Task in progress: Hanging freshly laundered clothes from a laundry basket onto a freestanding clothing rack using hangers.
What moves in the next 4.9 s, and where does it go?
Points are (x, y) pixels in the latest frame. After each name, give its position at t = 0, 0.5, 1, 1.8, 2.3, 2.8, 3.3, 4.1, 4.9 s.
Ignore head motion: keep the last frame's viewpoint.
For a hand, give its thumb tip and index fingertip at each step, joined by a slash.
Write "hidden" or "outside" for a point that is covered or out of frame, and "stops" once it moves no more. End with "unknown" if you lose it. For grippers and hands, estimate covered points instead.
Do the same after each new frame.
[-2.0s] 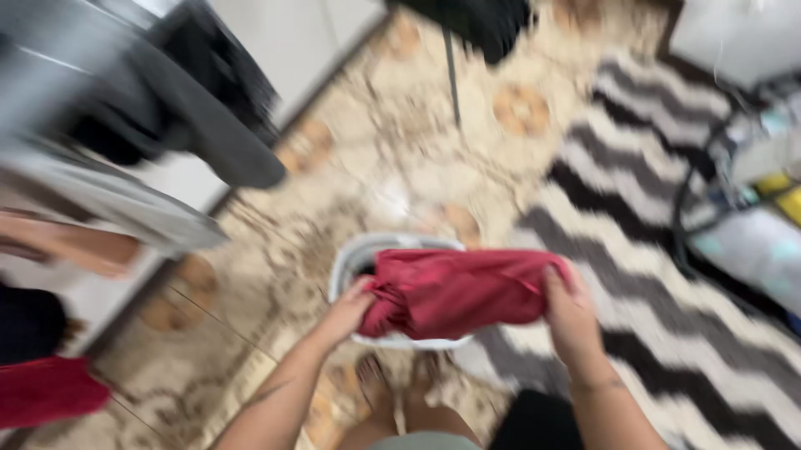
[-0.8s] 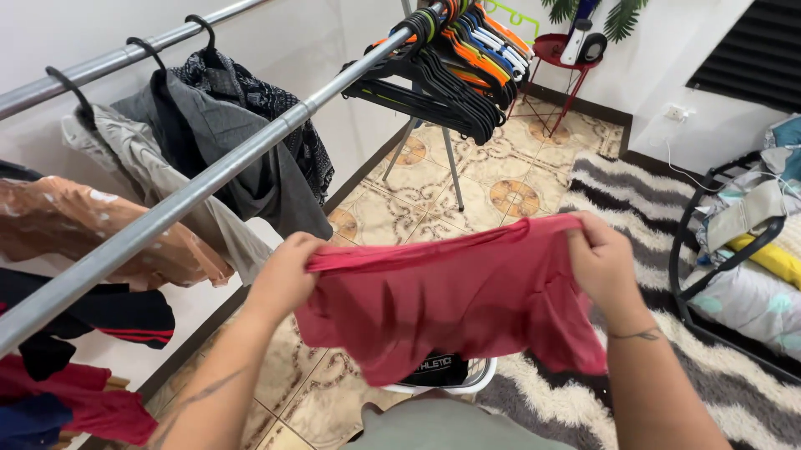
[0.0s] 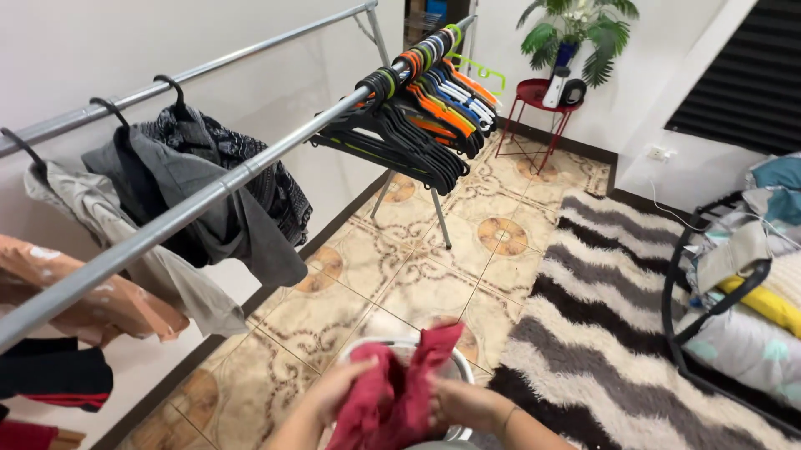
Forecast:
red shirt: (390, 394) (420, 343) (443, 341) (408, 381) (368, 367) (387, 338) (392, 361) (352, 391) (379, 372)
left hand: (374, 364)/(385, 362) (347, 336)/(375, 335) (497, 394)/(499, 387) (399, 317)/(406, 313) (347, 307)/(337, 280) (369, 350)/(377, 340) (350, 361)/(345, 361) (353, 330)/(366, 335) (342, 395)/(351, 353)
right hand: (433, 370)/(414, 389) (488, 309)/(470, 268) (475, 323)/(471, 300) (449, 367)/(438, 359) (417, 346)/(415, 351) (385, 312)/(379, 293) (433, 319)/(433, 305) (369, 366)/(386, 320) (426, 331)/(416, 331)

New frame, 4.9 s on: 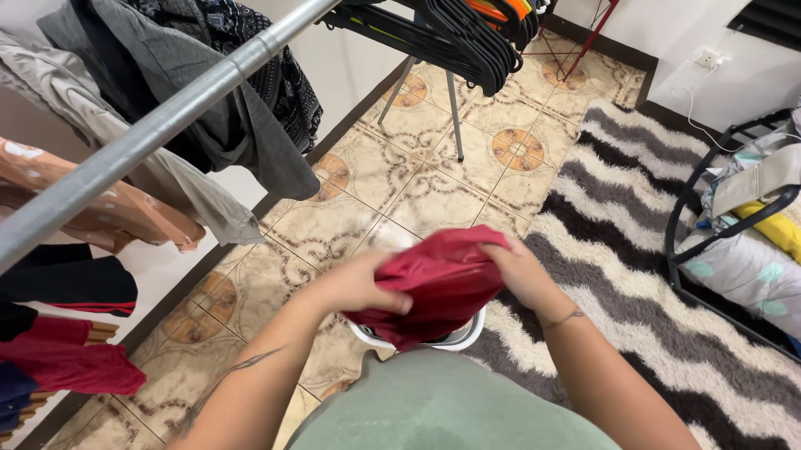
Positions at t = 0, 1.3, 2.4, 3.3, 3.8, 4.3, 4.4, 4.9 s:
red shirt: (436, 283) (464, 279) (435, 272) (346, 279) (364, 287) (419, 255) (403, 259) (325, 290)
left hand: (403, 304)/(405, 265) (437, 286)/(448, 240) (427, 275)/(445, 251) (316, 228)/(345, 221) (360, 344)/(382, 280) (367, 324)/(384, 309) (351, 270)/(376, 267) (330, 267)/(342, 263)
right hand: (483, 243)/(470, 243) (499, 282)/(483, 263) (466, 253)/(462, 233) (388, 305)/(387, 244) (442, 227)/(433, 232) (547, 126)/(534, 129) (468, 177)/(472, 154) (400, 293)/(395, 299)

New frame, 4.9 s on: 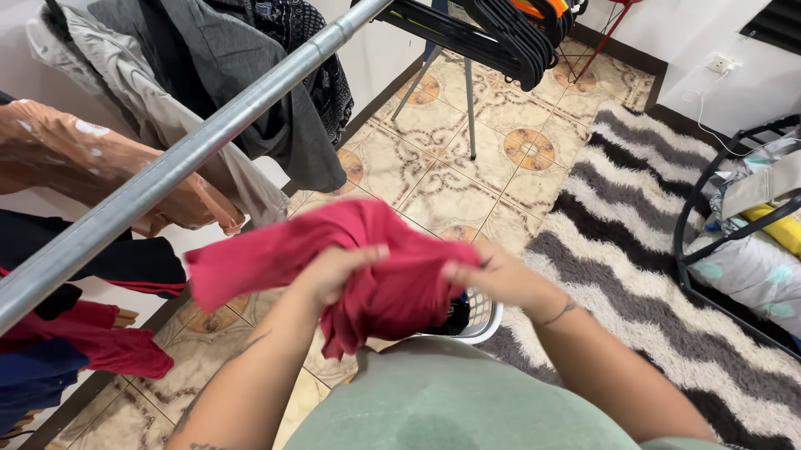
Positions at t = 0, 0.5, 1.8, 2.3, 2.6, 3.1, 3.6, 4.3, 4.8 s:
red shirt: (376, 273) (441, 274) (481, 266) (516, 227) (540, 216) (583, 249) (553, 232) (428, 193) (425, 188)
black plastic hanger: hidden hidden hidden hidden hidden hidden hidden (474, 11) (486, 21)
left hand: (381, 250)/(389, 248) (382, 265)/(395, 254) (499, 260)/(502, 245) (423, 229)/(418, 219) (407, 284)/(393, 276) (551, 267)/(561, 243) (473, 275)/(475, 266) (442, 183)/(435, 176) (414, 186)/(423, 174)
right hand: (451, 276)/(443, 283) (475, 231)/(461, 214) (513, 247)/(479, 256) (677, 167)/(666, 170) (687, 163)/(683, 151) (610, 232)/(598, 220) (642, 154)/(656, 163) (506, 59)/(516, 33) (517, 41)/(519, 33)

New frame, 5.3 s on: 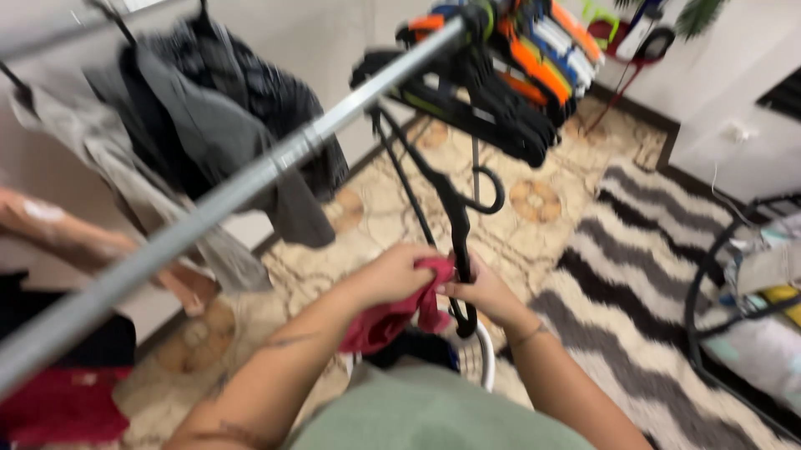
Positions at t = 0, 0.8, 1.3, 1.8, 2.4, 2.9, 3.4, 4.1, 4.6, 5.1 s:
red shirt: (394, 312) (566, 357) (550, 379) (544, 414) (532, 406) (454, 418) (417, 355) (397, 333) (369, 305) (422, 315)
black plastic hanger: (441, 206) outside (772, 346) (619, 405) (618, 392) (616, 365) (407, 313) (388, 282) (384, 260) (450, 257)
left hand: (430, 274)/(446, 268) (449, 370)/(463, 332) (439, 325)/(455, 309) (414, 341)/(439, 319) (531, 391)/(536, 371) (520, 384)/(524, 383) (370, 345)/(367, 337) (326, 304)/(334, 295) (333, 273)/(345, 266) (343, 247)/(338, 239)
right hand: (440, 286)/(442, 261) (707, 328)/(730, 329) (711, 402)/(710, 397) (662, 426)/(661, 426) (589, 394)/(615, 337) (478, 367)/(480, 352) (520, 309)/(507, 298) (520, 292)/(503, 270) (482, 301)/(474, 280) (533, 319)/(528, 307)

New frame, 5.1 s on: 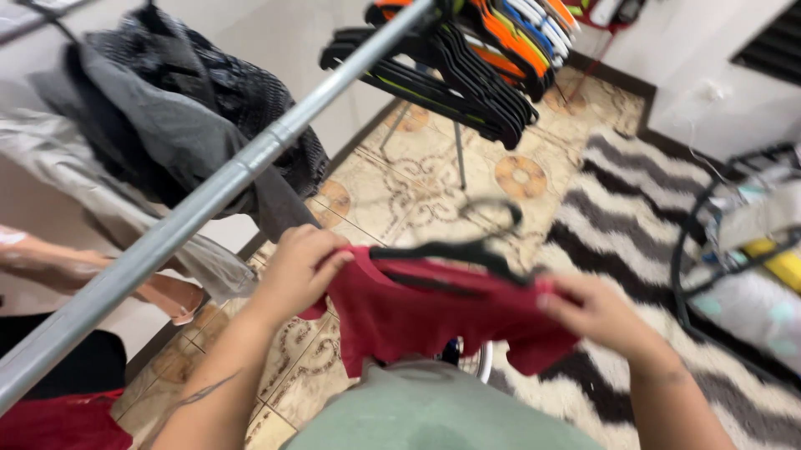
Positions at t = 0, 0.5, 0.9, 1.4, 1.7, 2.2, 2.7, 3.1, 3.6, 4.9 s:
red shirt: (432, 310) (420, 270) (398, 202) (351, 126) (347, 147) (314, 119) stops
black plastic hanger: (463, 256) (436, 196) (384, 124) (275, 22) (256, 35) (216, 22) stops
white laundry basket: (463, 359) (463, 359) (463, 359) (463, 359) (463, 359) (463, 359) (463, 359) (417, 339) (369, 329) (330, 335)
black athletic shorts with lettered waistband: (405, 346) (405, 346) (405, 346) (405, 346) (405, 346) (405, 346) (405, 346) (405, 346) (405, 346) (383, 340)
left hand: (350, 255)/(343, 246) (364, 306)/(360, 288) (285, 205)/(282, 188) (248, 149)/(237, 122) (245, 164)/(239, 145) (296, 252)/(295, 239) (364, 379)/(359, 368) (352, 362)/(337, 361) (342, 384)/(314, 391) (385, 325)/(380, 319)
right hand: (543, 304)/(537, 292) (495, 252)/(496, 238) (429, 167)/(427, 151) (337, 61)/(336, 50) (317, 73)/(317, 65) (398, 239)/(394, 208) (499, 370)/(504, 349) (484, 362)/(495, 349) (442, 304)/(445, 282) (436, 329)/(431, 314)

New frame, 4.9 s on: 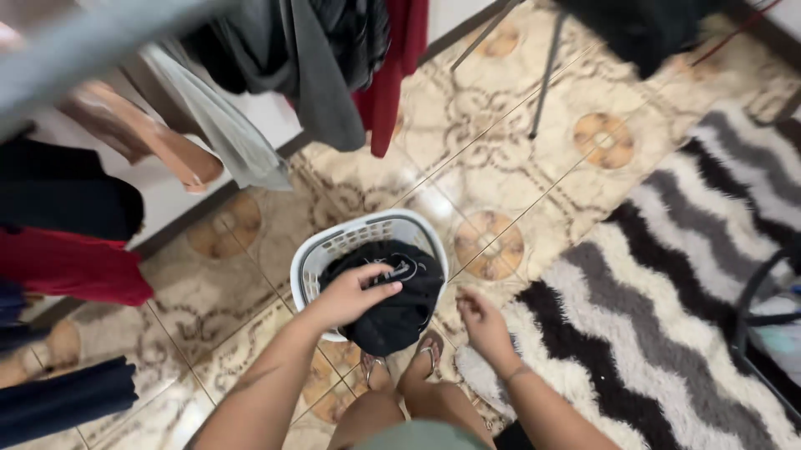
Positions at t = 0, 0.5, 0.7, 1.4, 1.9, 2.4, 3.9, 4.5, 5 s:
black athletic shorts with lettered waistband: (390, 300) (418, 307) (506, 279) (762, 232) (721, 132) (650, 120) (721, 105) (762, 86) (721, 108)
left hand: (396, 287)/(395, 276) (456, 255)/(468, 233) (492, 184)/(499, 167) (717, 155)/(718, 131) (566, 196)/(560, 203) (486, 151)/(490, 120) (679, 159)/(646, 132) (735, 150)/(698, 117) (716, 87)/(725, 73)
right hand: (459, 305)/(459, 286) (467, 289)/(468, 244) (558, 277)/(545, 245) outside/(781, 198) outside outside (754, 34)/(696, 53) outside/(729, 47) (698, 71)/(695, 64)

